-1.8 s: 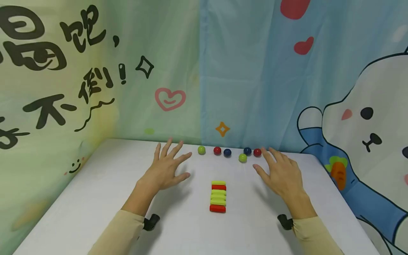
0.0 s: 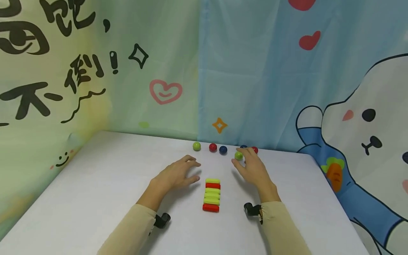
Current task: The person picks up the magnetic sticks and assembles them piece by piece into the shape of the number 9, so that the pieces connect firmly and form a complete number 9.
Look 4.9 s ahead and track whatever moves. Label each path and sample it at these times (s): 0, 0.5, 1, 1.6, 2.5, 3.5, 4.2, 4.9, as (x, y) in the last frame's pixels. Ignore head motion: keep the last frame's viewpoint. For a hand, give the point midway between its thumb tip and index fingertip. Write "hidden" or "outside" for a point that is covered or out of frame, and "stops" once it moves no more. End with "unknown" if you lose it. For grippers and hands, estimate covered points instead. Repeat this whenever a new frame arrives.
yellow-green magnetic stick: (213, 181) (213, 181) (213, 181) (213, 181) (211, 179) (208, 176) (208, 168) (208, 166)
blue magnetic ball: (223, 150) (223, 150) (223, 150) (223, 150) (222, 152) (226, 162) (224, 166) (220, 167)
left hand: (205, 171) (210, 173) (214, 174) (215, 176) (214, 174) (211, 175) (214, 168) (213, 165)
right hand: (239, 154) (230, 154) (226, 152) (225, 148) (224, 151) (227, 160) (229, 165) (225, 165)

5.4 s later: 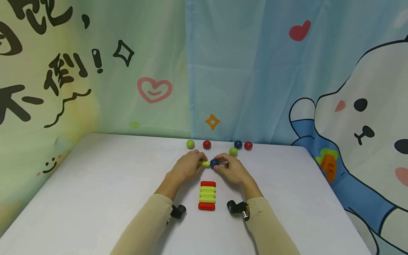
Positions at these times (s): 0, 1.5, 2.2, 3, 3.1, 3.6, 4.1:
yellow-green magnetic stick: (205, 164) (208, 164) (212, 163) stops
blue magnetic ball: (214, 164) (219, 163) (223, 163) stops
red magnetic ball: (207, 145) (207, 145) (208, 145) (204, 150) (202, 150) (198, 156) (199, 159)
left hand: (209, 163) (207, 153) (213, 147) (211, 150) (209, 150) (204, 156) (206, 159)
right hand: (219, 162) (224, 162) (229, 162) stops

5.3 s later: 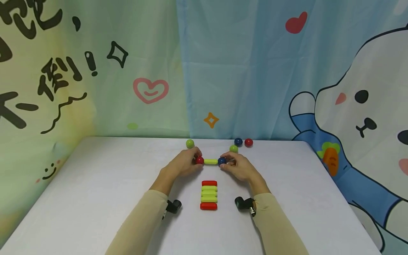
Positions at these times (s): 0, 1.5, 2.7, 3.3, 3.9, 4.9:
red magnetic stick: (209, 183) (209, 183) (211, 182) (208, 179) (203, 171) (199, 168)
left hand: (207, 160) (211, 175) (214, 181) (212, 178) (209, 170) (202, 167)

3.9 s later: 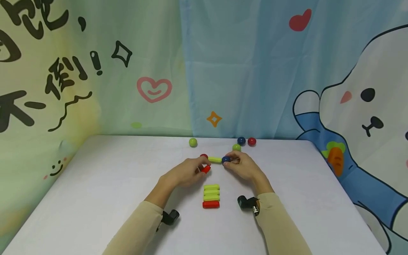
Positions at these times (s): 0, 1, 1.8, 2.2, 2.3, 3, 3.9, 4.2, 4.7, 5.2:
left hand: (212, 169) (204, 166) (208, 168) (207, 166) (205, 161) (210, 158) stops
right hand: (230, 159) (229, 160) (230, 159) (230, 159) (230, 159) (231, 158) (241, 154) (247, 147) (254, 141) (254, 139)

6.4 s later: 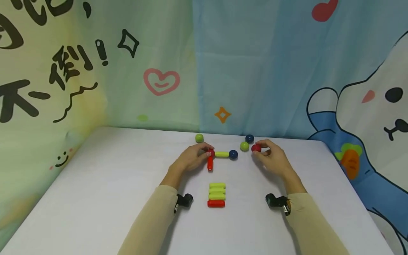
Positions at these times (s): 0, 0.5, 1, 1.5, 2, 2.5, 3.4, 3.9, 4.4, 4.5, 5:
red magnetic ball: (256, 149) (249, 150) (239, 150) (228, 156) (219, 166) (215, 170) (213, 172) stops
right hand: (259, 147) (252, 148) (243, 150) (233, 155) (224, 166) (221, 170) (220, 171) (222, 174) (226, 180) stops

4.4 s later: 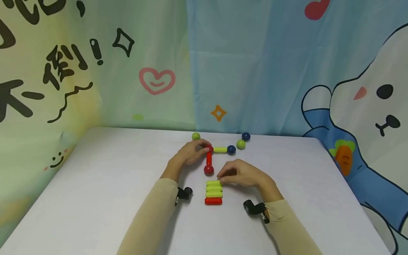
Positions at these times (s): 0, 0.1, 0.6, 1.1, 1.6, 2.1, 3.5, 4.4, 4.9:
yellow-green magnetic stick: (214, 183) (214, 183) (213, 183) (214, 182) (219, 174) (223, 170) stops
right hand: (223, 178) (224, 178) (222, 180) (221, 179) (227, 172) (228, 169) (227, 169) (229, 164) (228, 168)

